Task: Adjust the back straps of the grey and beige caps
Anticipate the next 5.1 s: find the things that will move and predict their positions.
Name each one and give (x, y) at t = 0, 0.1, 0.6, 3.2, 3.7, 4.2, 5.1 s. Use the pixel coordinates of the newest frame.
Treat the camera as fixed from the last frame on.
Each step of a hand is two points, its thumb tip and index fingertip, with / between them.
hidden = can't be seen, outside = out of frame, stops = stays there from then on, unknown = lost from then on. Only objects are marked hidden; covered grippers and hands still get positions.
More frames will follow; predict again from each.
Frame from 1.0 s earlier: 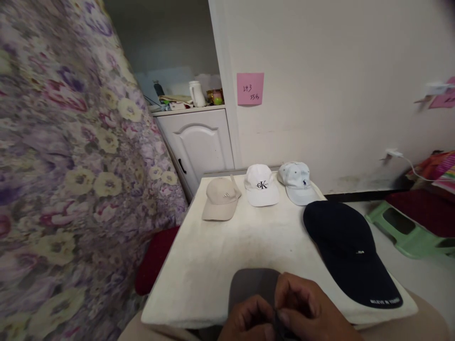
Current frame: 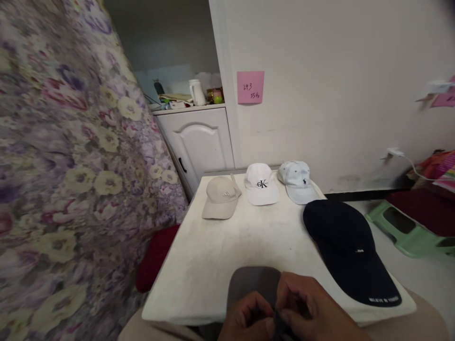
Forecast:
right hand: (289, 319)/(286, 317) (291, 320)/(285, 318) (289, 319)/(282, 318) outside/(272, 318) (272, 339)/(267, 321) outside/(271, 323) (275, 330)/(276, 322)

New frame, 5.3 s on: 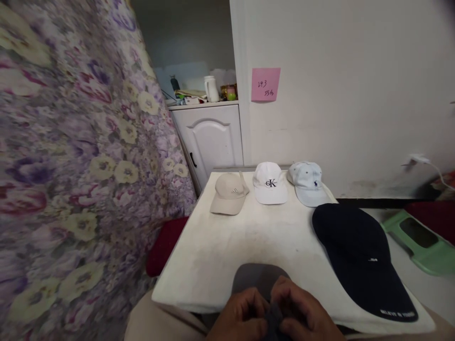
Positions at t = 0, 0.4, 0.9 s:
left hand: (273, 331)/(258, 324) (268, 329)/(259, 317) (271, 332)/(270, 332)
right hand: (278, 324)/(282, 317) (280, 325)/(283, 320) (284, 336)/(276, 316)

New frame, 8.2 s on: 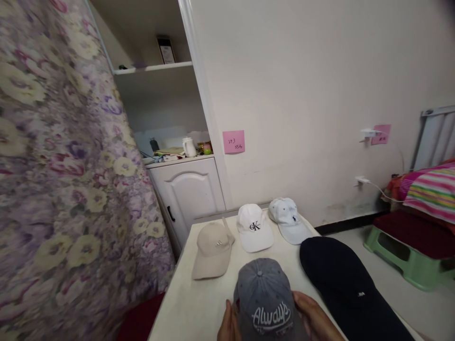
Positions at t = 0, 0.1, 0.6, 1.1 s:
grey baseball cap: (266, 303) (267, 305) (268, 287) (274, 284)
left hand: (231, 299)/(241, 288) (236, 299)/(247, 292) (238, 281)/(244, 276) (250, 272)/(261, 274)

